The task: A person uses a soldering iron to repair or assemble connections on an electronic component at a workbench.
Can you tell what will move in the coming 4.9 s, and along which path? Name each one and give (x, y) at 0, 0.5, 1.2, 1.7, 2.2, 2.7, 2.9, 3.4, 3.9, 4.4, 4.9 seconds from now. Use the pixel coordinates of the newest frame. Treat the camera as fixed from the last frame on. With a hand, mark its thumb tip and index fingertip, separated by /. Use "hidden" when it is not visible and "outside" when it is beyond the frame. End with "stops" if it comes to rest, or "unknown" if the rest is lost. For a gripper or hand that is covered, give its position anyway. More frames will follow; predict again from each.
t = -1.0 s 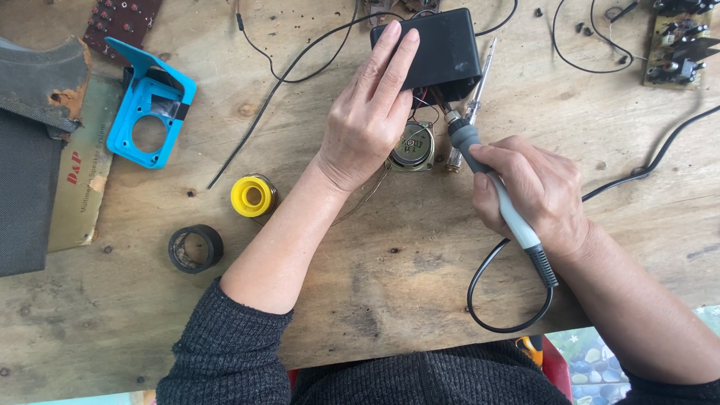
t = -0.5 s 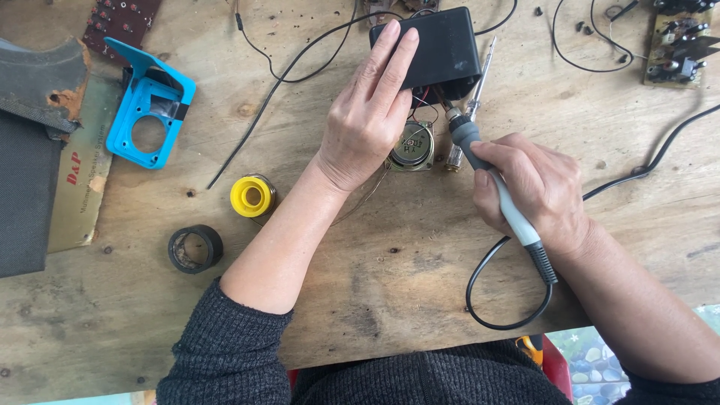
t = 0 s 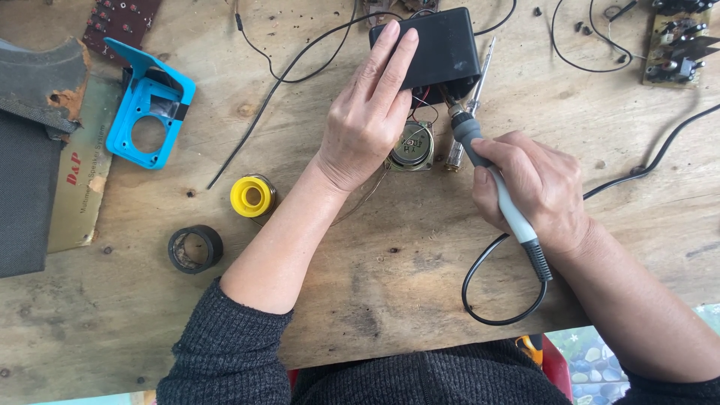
left hand: (391, 72)/(404, 77) (391, 72)/(404, 71) (391, 74)/(404, 83) (393, 73)/(400, 85) (395, 73)/(403, 84) (393, 73)/(403, 81) (391, 73)/(402, 85) (389, 73)/(402, 85) (387, 74)/(407, 55) (389, 73)/(406, 73) (388, 74)/(405, 73)

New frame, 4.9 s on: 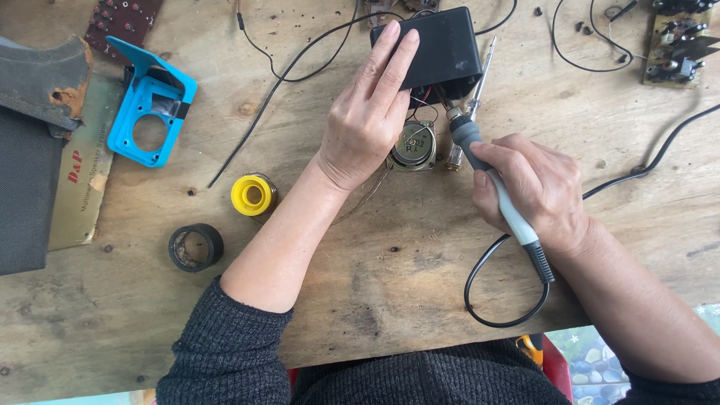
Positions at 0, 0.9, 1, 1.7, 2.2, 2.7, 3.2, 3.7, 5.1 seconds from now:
left hand: (388, 73)/(405, 72) (389, 73)/(406, 67) (392, 71)/(402, 83) (388, 73)/(403, 77) (390, 72)/(405, 71) (389, 74)/(397, 98) (388, 73)/(403, 81) (379, 69)/(401, 33) (393, 73)/(385, 99)

